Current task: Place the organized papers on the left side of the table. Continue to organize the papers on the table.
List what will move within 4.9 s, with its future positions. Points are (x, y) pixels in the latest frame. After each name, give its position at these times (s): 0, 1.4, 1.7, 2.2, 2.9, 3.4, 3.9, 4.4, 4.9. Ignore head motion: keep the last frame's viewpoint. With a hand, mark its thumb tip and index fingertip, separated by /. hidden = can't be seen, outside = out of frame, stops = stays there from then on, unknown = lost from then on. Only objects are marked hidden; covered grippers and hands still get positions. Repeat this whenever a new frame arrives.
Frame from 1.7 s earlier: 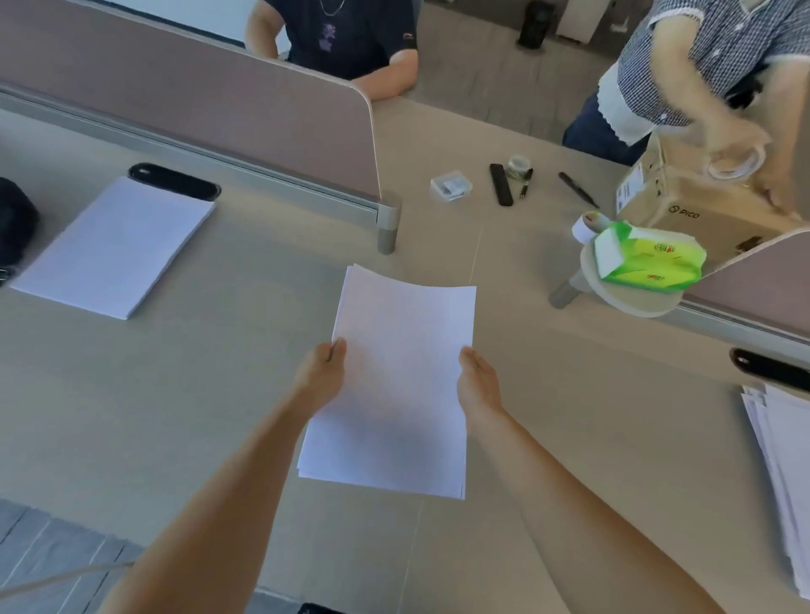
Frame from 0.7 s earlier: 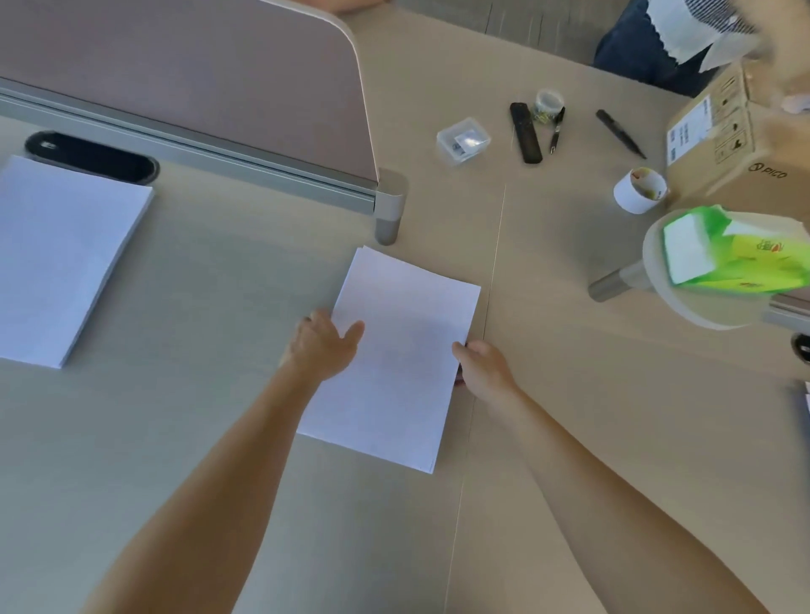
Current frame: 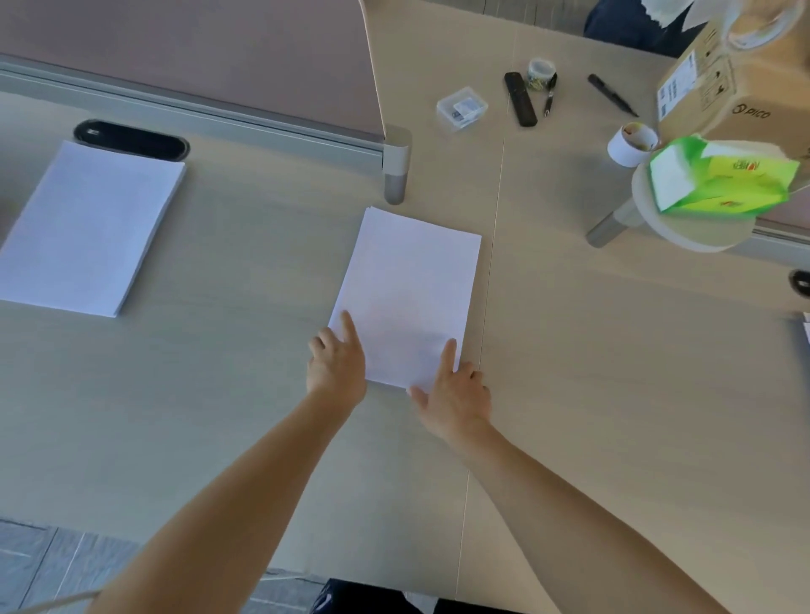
stack of white paper: (408, 299) (402, 312) (404, 314) (400, 308) (384, 276) stops
left hand: (345, 380)/(335, 316) (358, 231)/(360, 235) (366, 229)/(364, 239) (352, 256)/(345, 265) (360, 291)/(343, 300) (669, 412)/(677, 426) outside outside outside
right hand: (413, 380)/(455, 336) (461, 258)/(463, 271) (462, 255)/(464, 264) (465, 275)/(455, 279) (491, 311)/(498, 323) outside outside outside outside

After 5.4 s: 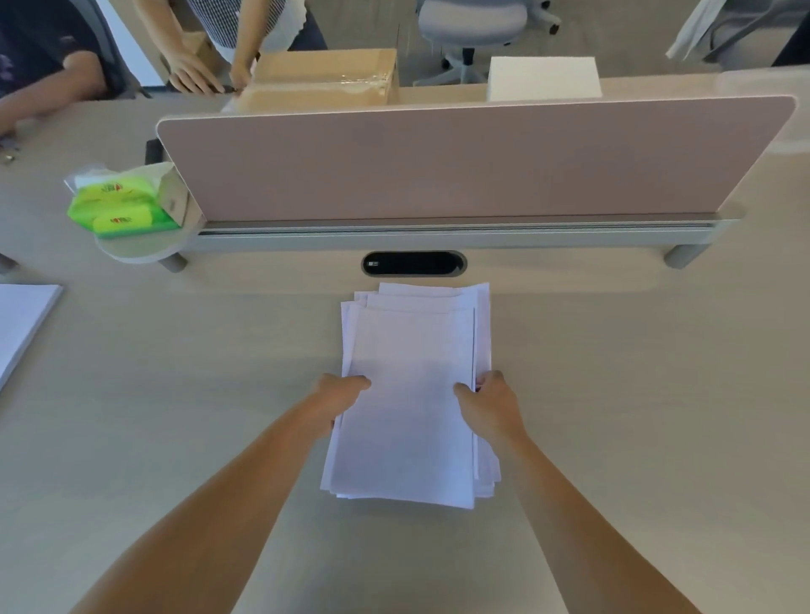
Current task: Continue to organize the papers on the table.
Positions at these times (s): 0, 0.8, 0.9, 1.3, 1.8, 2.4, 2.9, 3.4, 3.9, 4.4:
stack of white paper: (409, 396) (400, 402) (401, 401) (400, 384) (304, 308) (172, 403) (147, 427) (152, 442) (180, 428) (203, 415)
left hand: (372, 381)/(350, 390) (367, 385)/(349, 390) (366, 385)/(349, 390) (363, 344)/(355, 353) (224, 357)/(227, 337) (4, 461)/(41, 433) outside outside outside (30, 494)/(56, 463)
right hand: (461, 387)/(475, 389) (458, 386)/(459, 380) (464, 388)/(451, 377) (455, 376)/(446, 362) (357, 328)/(345, 323) (133, 444)/(91, 432) (22, 490)/(61, 449) (20, 507)/(77, 460) (75, 482)/(101, 451) (123, 473)/(139, 453)

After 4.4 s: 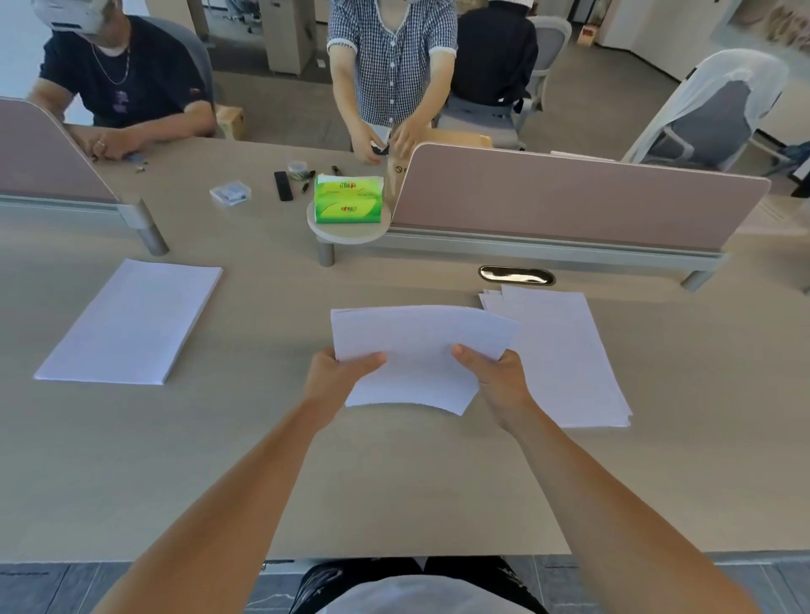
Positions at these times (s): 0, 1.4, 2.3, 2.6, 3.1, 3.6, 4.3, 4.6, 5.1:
stack of white paper: (416, 356) (411, 344) (385, 338) (449, 318) (394, 342) (412, 342) (402, 345) (398, 339) (349, 321)
left hand: (390, 361)/(378, 353) (379, 338)/(371, 314) (384, 328)/(386, 319) (374, 319)/(381, 320) (383, 327)/(381, 323) (384, 332)/(380, 322) (370, 342)/(365, 327) (362, 323)/(353, 341) (309, 298)/(307, 321)
right hand: (453, 350)/(456, 340) (441, 343)/(445, 326) (390, 293)/(394, 253) (347, 349)/(345, 296) (406, 330)/(418, 279) (448, 325)/(456, 313) (437, 341)/(439, 325) (438, 324)/(437, 320) (386, 286)/(384, 287)

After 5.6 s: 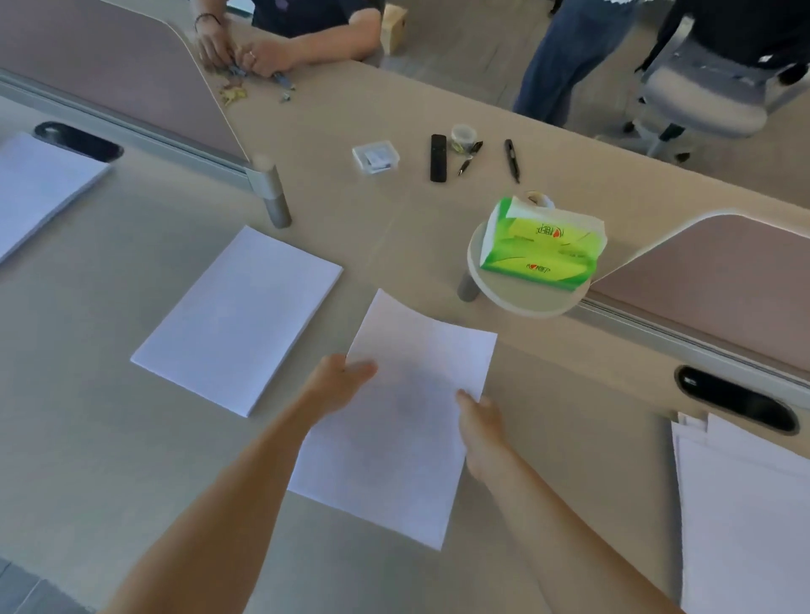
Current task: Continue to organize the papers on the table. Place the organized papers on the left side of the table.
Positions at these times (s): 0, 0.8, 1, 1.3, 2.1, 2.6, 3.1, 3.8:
stack of white paper: (399, 418) (399, 383) stops
stack of white paper: (747, 519) (747, 519) (747, 519) (747, 519) (747, 519) (722, 558) (728, 560) (737, 568)
left hand: (378, 361)/(363, 383) (367, 330)/(333, 349) (372, 343)/(334, 350) (443, 404)/(414, 391) (773, 555)/(688, 534) (748, 551)/(676, 544) (752, 556)/(697, 547) (770, 563)/(707, 539)
right hand: (455, 390)/(448, 392) (459, 374)/(470, 383) (470, 390)/(480, 403) (553, 450)/(566, 468) outside outside outside outside

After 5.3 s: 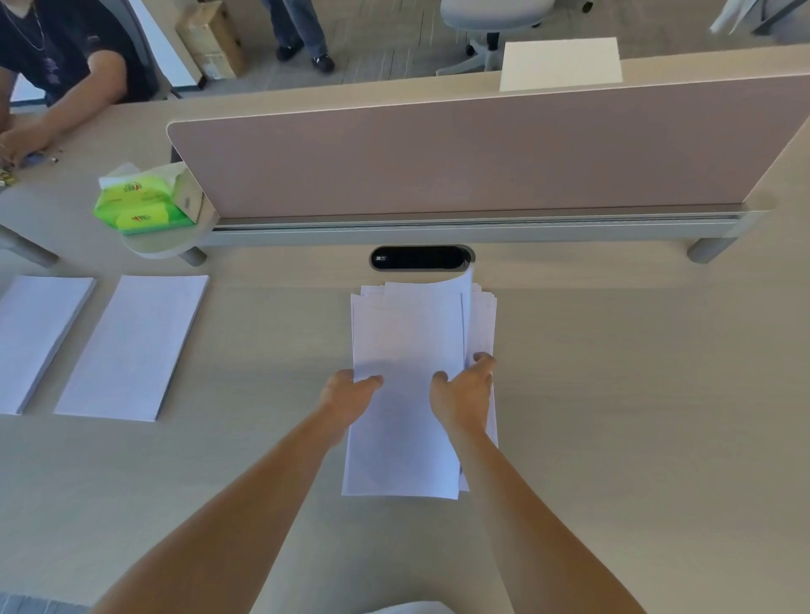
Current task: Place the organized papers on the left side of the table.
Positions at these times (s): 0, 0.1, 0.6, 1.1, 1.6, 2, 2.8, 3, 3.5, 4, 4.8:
stack of white paper: (406, 390) (408, 392) (389, 365) (301, 416) (263, 416) (253, 410) (253, 410) (253, 410) (253, 410) (262, 417) (339, 335)
loose pile of white paper: hidden hidden (433, 373) (433, 373) (433, 373) (422, 384) (581, 379) (596, 380) (612, 377) stops
left hand: (379, 375)/(361, 374) (379, 376)/(362, 374) (350, 361)/(350, 365) (277, 407)/(265, 416) (222, 413)/(196, 410) (295, 383)/(287, 372) (545, 359)/(526, 371) (553, 357)/(538, 370) (430, 368)/(431, 376) (209, 419)/(206, 430) (288, 357)/(286, 348)
right hand: (445, 375)/(468, 360) (451, 387)/(451, 375) (425, 363)/(424, 363) (346, 376)/(340, 387) (338, 387)/(333, 392) (420, 393)/(429, 395) (641, 375)/(658, 389) (660, 379)/(681, 392) (519, 353)/(534, 347) (295, 395)/(326, 404) (386, 346)/(387, 336)

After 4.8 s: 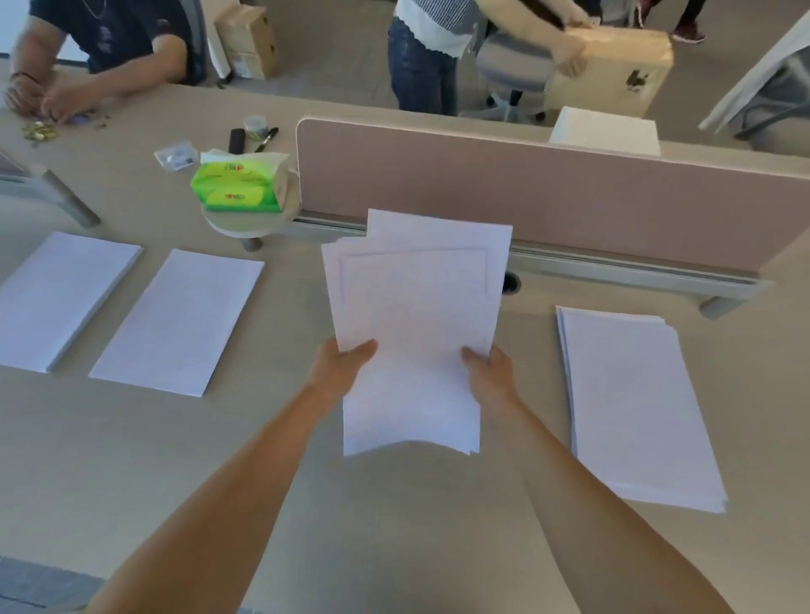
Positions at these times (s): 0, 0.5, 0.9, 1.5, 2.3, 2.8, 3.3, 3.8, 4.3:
stack of white paper: (413, 334) (482, 349) (482, 343) (489, 337) (502, 348) (491, 343) (539, 357) (499, 345) (498, 344)
left hand: (374, 346)/(372, 338) (461, 336)/(447, 312) (463, 333)/(453, 310) (464, 325)/(452, 310) (463, 338)/(461, 326) (471, 335)/(468, 326) (443, 350)/(468, 312) (474, 346)/(462, 333) (474, 338)/(468, 321)
right hand: (464, 349)/(462, 341) (543, 326)/(543, 316) (536, 329)/(537, 313) (544, 324)/(545, 321) (562, 332)/(573, 319) (535, 333)/(583, 281) (418, 366)/(426, 295) (538, 353)/(547, 326) (544, 347)/(548, 333)

